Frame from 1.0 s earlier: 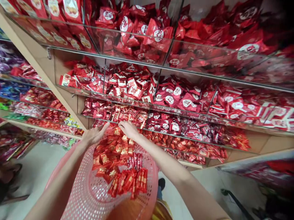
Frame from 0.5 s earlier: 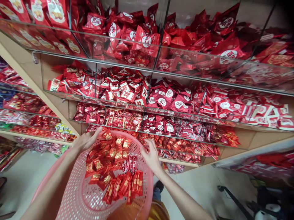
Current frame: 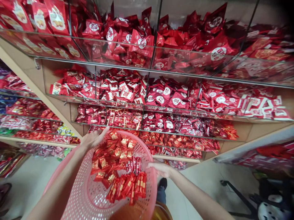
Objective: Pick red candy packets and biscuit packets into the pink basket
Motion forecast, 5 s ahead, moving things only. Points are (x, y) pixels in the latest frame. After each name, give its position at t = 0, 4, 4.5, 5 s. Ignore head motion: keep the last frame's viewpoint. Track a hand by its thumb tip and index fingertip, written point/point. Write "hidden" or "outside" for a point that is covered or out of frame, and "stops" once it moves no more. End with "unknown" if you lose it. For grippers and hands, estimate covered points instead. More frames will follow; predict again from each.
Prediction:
pink perforated plastic basket: (109, 180) (155, 203) (137, 183) (135, 175)
red candy packet with gold print: hidden (209, 202) (186, 192) (180, 189)
left hand: (107, 131)/(102, 132) (148, 141)/(139, 137) (144, 129)/(137, 126) (144, 128)/(137, 125)

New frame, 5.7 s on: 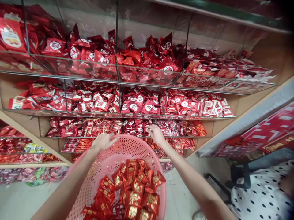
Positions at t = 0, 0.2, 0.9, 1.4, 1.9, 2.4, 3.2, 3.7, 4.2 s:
pink perforated plastic basket: (119, 185) (119, 186) (116, 181) (116, 184) (116, 186) (117, 188) (116, 188) (117, 187) (113, 191)
dark red packet with white emblem: hidden hidden hidden hidden (125, 145) (107, 164) (102, 170) (106, 165) (102, 166)
left hand: (119, 138)/(114, 137) (119, 138)/(113, 137) (120, 133)/(115, 131) (122, 132)/(116, 131) (122, 132)/(116, 131) (122, 130)/(117, 135) (119, 135)/(114, 135) (122, 132)/(118, 131) (122, 132)/(118, 130)
right hand: (148, 129)/(146, 128) (142, 126)/(140, 126) (139, 124)/(139, 125) (143, 123)/(142, 124) (127, 137)/(125, 139) (101, 160)/(101, 159) (158, 156)/(161, 146) (158, 206)/(151, 200) (156, 216)/(149, 209)

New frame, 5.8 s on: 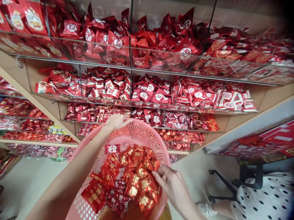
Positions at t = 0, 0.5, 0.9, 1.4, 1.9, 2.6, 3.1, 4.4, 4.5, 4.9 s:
red candy packet with gold print: (157, 166) (135, 154) (123, 148) (128, 151) (128, 151) (130, 151) stops
right hand: (154, 174)/(160, 181) (126, 152)/(125, 151) (124, 154)/(123, 154) (132, 146)/(133, 148) (163, 165)/(165, 168) (152, 148)/(151, 148) (139, 151)/(136, 145) (149, 169)/(144, 161) (148, 167)/(144, 159) (144, 164)/(142, 159)

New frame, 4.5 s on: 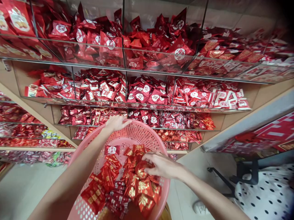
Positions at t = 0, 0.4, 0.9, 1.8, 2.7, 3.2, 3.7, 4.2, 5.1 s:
pink perforated plastic basket: (119, 174) (120, 173) (120, 173) (117, 175) (117, 176) (114, 176) (114, 174) (114, 172) (112, 175)
dark red packet with white emblem: (112, 150) (111, 150) (112, 150) (108, 152) (108, 153) (105, 157) (105, 155) (105, 154) (103, 155)
left hand: (132, 122)/(126, 119) (131, 122)/(125, 119) (132, 121)/(126, 119) (128, 122)/(122, 119) (128, 123)/(122, 119) (123, 125)/(117, 124) (123, 124)/(118, 123) (124, 123)/(119, 121) (121, 123)/(116, 122)
right hand: (146, 170)/(142, 162) (142, 167)/(140, 162) (139, 151)/(135, 147) (131, 156)/(129, 147) (128, 152)/(128, 150) (139, 127)/(137, 127) (159, 124)/(157, 125) (157, 123)/(156, 126) (143, 124)/(144, 126)

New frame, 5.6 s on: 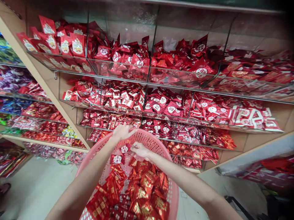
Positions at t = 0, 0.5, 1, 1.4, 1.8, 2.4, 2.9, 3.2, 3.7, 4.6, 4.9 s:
pink perforated plastic basket: (126, 183) (126, 181) (127, 179) (125, 177) (124, 176) (125, 179) (126, 178) (125, 177) (123, 174) stops
dark red packet with white emblem: hidden hidden hidden hidden (165, 132) (166, 132) (140, 146) (135, 151) (134, 150) stops
dark red packet with white emblem: hidden hidden hidden hidden hidden hidden hidden hidden hidden (163, 128) (171, 136)

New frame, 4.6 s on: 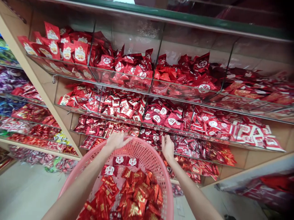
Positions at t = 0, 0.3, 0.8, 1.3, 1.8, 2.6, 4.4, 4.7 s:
pink perforated plastic basket: (117, 191) (117, 192) (120, 194) (116, 194) (113, 194) (113, 185) (116, 185) (113, 183)
dark red packet with white emblem: (119, 160) (119, 160) (121, 161) (118, 162) (115, 163) (112, 161) hidden (116, 159)
dark red packet with white emblem: (163, 140) (171, 150) (138, 158) (126, 159) (124, 161) (122, 159) hidden (126, 158)
dark red packet with white emblem: hidden hidden hidden hidden hidden (151, 142) hidden (108, 164)
left hand: (133, 138)/(126, 136) (133, 138)/(127, 135) (135, 139)/(128, 136) (133, 139)/(126, 136) (129, 139)/(123, 137) (126, 138)/(121, 135) (133, 137)/(127, 134) (131, 137)/(125, 134)
right hand: (163, 137)/(162, 139) (169, 148)/(169, 151) (143, 157)/(147, 161) (132, 157)/(134, 158) (149, 138)/(149, 140) (150, 135)/(151, 136) unknown

